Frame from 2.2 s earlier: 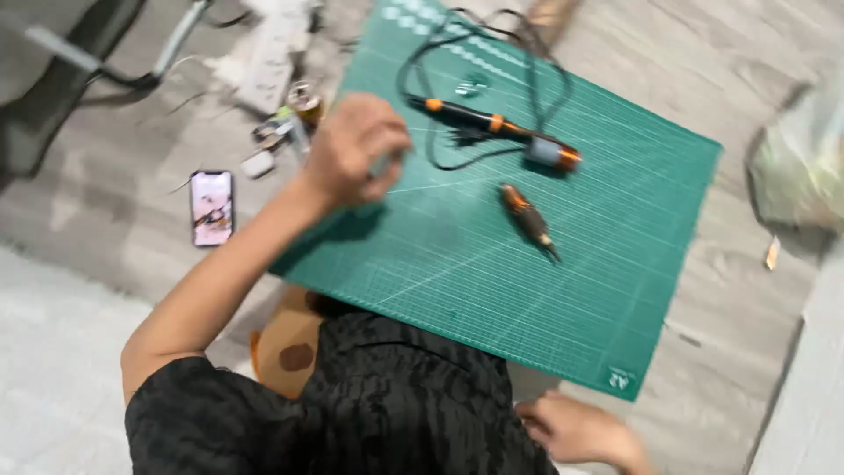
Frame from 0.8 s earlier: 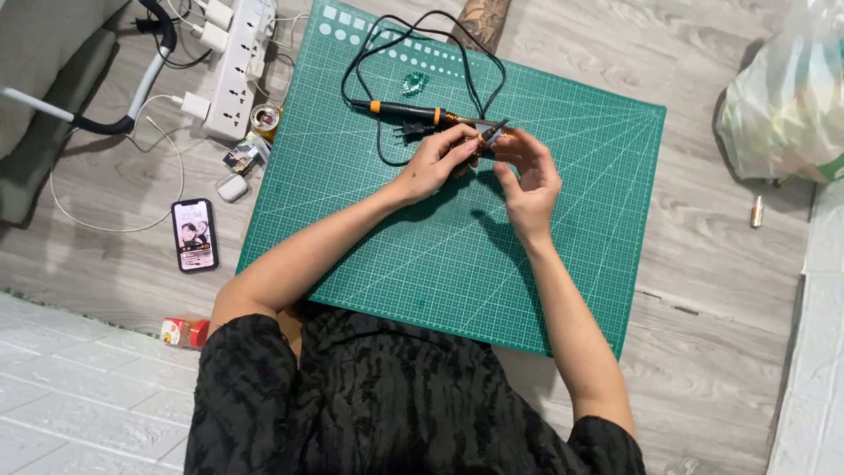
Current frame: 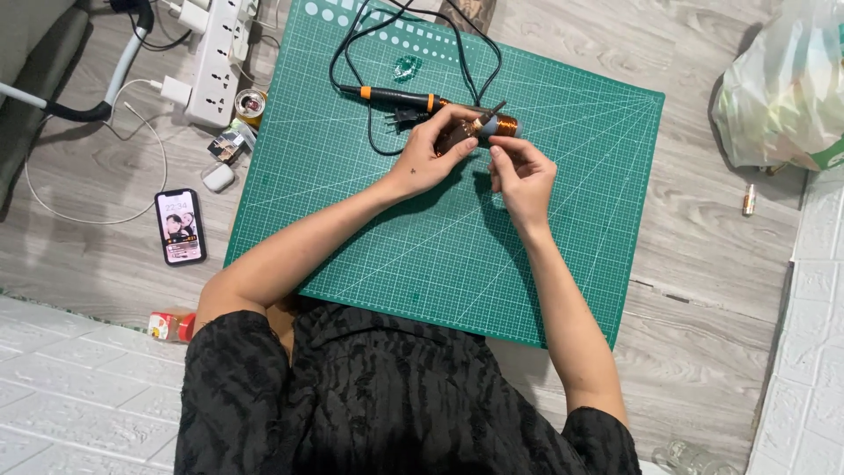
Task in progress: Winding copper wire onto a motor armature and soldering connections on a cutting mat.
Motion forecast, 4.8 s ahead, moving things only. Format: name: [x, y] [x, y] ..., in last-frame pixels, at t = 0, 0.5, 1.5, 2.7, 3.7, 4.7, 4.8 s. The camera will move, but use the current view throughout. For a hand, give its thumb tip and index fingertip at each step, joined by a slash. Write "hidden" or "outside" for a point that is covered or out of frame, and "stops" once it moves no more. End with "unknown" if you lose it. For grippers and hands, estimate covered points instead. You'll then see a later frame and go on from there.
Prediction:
motor armature with copper windings: [458, 136] [454, 131] [467, 175] [466, 173] [461, 149] [457, 173] [459, 187]
left hand: [475, 139]/[480, 118] [467, 130]/[472, 114] [485, 184]/[492, 171] [485, 181]/[494, 172] [476, 136]/[476, 103] [476, 155]/[491, 143] [481, 173]/[495, 151]
right hand: [495, 149]/[493, 138] [492, 154]/[481, 144] [502, 149]/[525, 158] [520, 150]/[524, 156] [518, 168]/[508, 164] [514, 165]/[506, 153] [515, 161]/[508, 154]

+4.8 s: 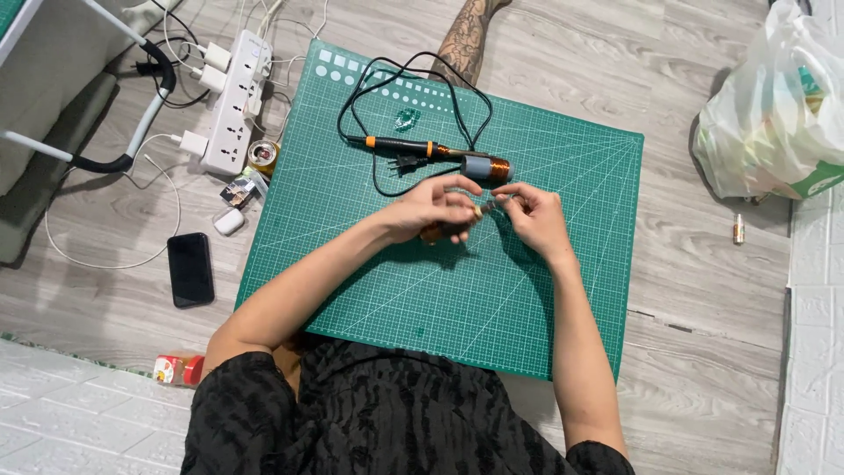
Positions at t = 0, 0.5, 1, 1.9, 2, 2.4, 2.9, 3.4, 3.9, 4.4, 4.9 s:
motor armature with copper windings: [450, 224] [450, 234] [435, 180] [445, 235] [442, 224] [439, 189] [447, 239] [437, 223] [430, 180] [451, 247] [444, 225]
left hand: [469, 211]/[482, 191] [473, 234]/[479, 219] [450, 166]/[455, 156] [469, 231]/[474, 222] [464, 221]/[467, 211] [452, 168]/[457, 161] [468, 227]/[482, 221] [463, 222]/[466, 213] [446, 161]/[450, 159] [475, 240]/[488, 227] [468, 217]/[469, 211]
right hand: [501, 200]/[494, 194] [511, 186]/[513, 195] [488, 201]/[484, 208] [490, 201]/[503, 209] [489, 201]/[503, 212] [481, 206]/[472, 206] [487, 203]/[488, 205] [497, 196]/[510, 212] [483, 208]/[475, 208] [488, 199]/[494, 200] [502, 194]/[505, 203]

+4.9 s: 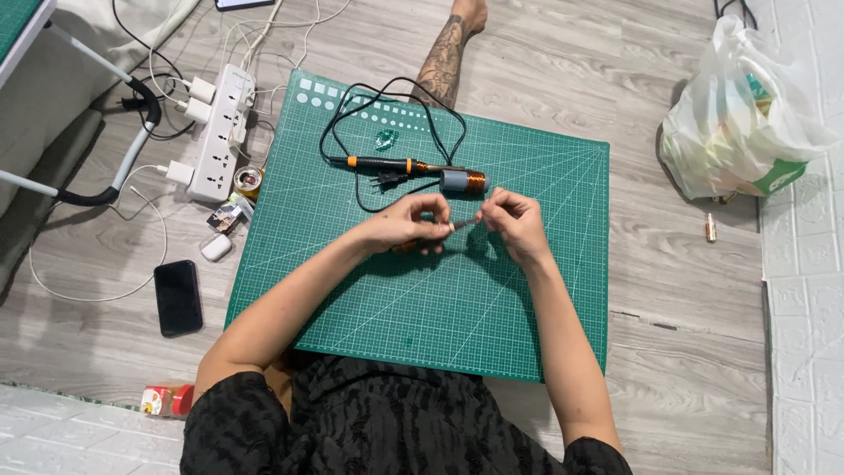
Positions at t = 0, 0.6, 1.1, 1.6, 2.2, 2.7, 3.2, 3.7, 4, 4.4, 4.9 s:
motor armature with copper windings: [426, 237] [421, 208] [428, 217] [424, 204] [436, 220] [443, 239] [444, 244] [439, 234] [425, 205] [427, 205] [439, 238]
left hand: [449, 228]/[449, 222] [429, 179]/[430, 179] [444, 200]/[442, 191] [443, 195]/[438, 177] [454, 214]/[457, 198] [463, 248]/[468, 223] [463, 260]/[469, 232] [464, 246]/[461, 229] [448, 200]/[448, 198] [444, 195]/[446, 186] [455, 237]/[463, 194]
right hand: [480, 205]/[484, 214] [474, 217]/[467, 214] [472, 216]/[465, 210] [475, 217]/[464, 209] [477, 218]/[463, 213] [474, 203]/[485, 211] [476, 204]/[489, 212] [473, 204]/[488, 213] [474, 206]/[472, 211] [470, 211]/[460, 213] [470, 216]/[477, 220]

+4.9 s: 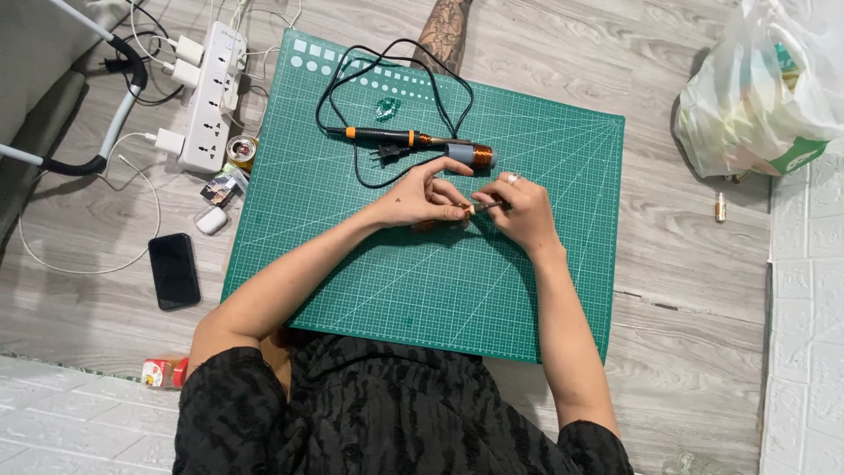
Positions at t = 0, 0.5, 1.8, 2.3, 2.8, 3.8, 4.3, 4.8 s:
motor armature with copper windings: [444, 216] [444, 223] [444, 212] [444, 196] [445, 198] [445, 226] [437, 192] [438, 201]
left hand: [462, 215]/[471, 169] [463, 231]/[476, 200] [467, 217]/[470, 203] [462, 190]/[466, 180] [458, 180]/[465, 156] [466, 234]/[471, 211] [451, 187]/[456, 188] [453, 215]/[456, 178]
right hand: [478, 193]/[485, 196] [471, 199]/[489, 197] [486, 185]/[497, 192] [490, 189]/[494, 195] [488, 198]/[481, 198] [486, 182]/[483, 189] [469, 205]/[466, 202] [475, 214]/[462, 204]

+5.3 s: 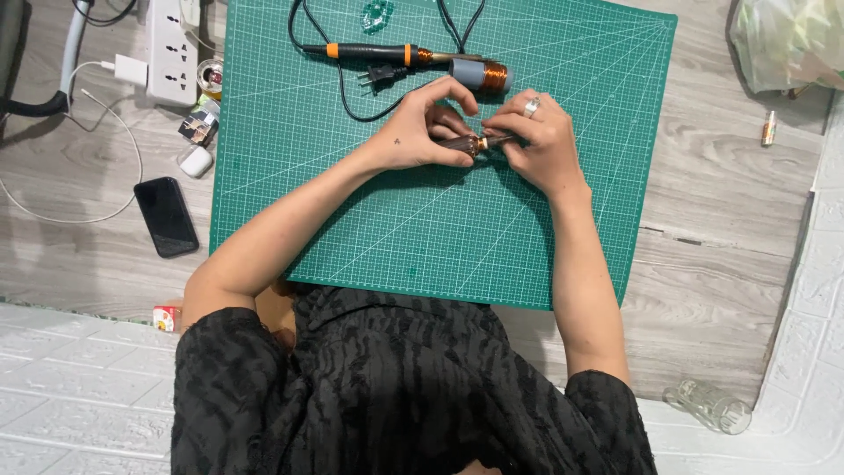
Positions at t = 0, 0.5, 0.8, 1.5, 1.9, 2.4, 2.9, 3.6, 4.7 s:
motor armature with copper windings: [456, 145] [456, 151] [457, 152] [483, 161] [483, 161] [483, 161] [483, 161] [450, 158] [450, 176]
left hand: [463, 164]/[472, 111] [467, 169]/[483, 124] [469, 173]/[486, 128] [379, 44]/[415, 49] [394, 87]/[418, 84] [352, 143]/[359, 136] [433, 141]/[449, 120] [479, 163]/[481, 154] [472, 177]/[470, 168]
right hand: [496, 137]/[488, 127] [480, 128]/[485, 130] [484, 122]/[495, 124] [484, 147]/[490, 141] [471, 162]/[477, 161] [514, 152]/[522, 148] [484, 148]/[490, 145] [476, 131]/[480, 135] [477, 148]/[486, 158]

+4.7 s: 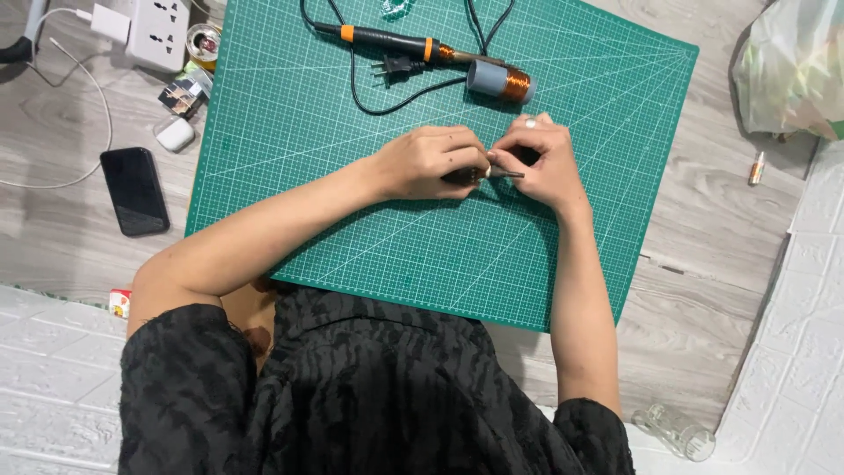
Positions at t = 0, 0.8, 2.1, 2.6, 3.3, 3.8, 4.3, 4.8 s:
motor armature with copper windings: [460, 173] [450, 118] [460, 146] [463, 142] [458, 101] [457, 109] [463, 135] [460, 141]
left hand: [478, 175]/[479, 166] [472, 139]/[479, 103] [484, 170]/[491, 143] [488, 162]/[497, 139] [482, 91]/[489, 70] [480, 103]/[490, 59] [485, 146]/[498, 106] [484, 154]/[500, 115]
right hand: [486, 146]/[492, 157] [522, 112]/[520, 121] [509, 117]/[526, 131] [525, 114]/[538, 125] [510, 121]/[496, 119] [505, 122]/[492, 124] [505, 122]/[497, 123] [498, 116]/[529, 125]

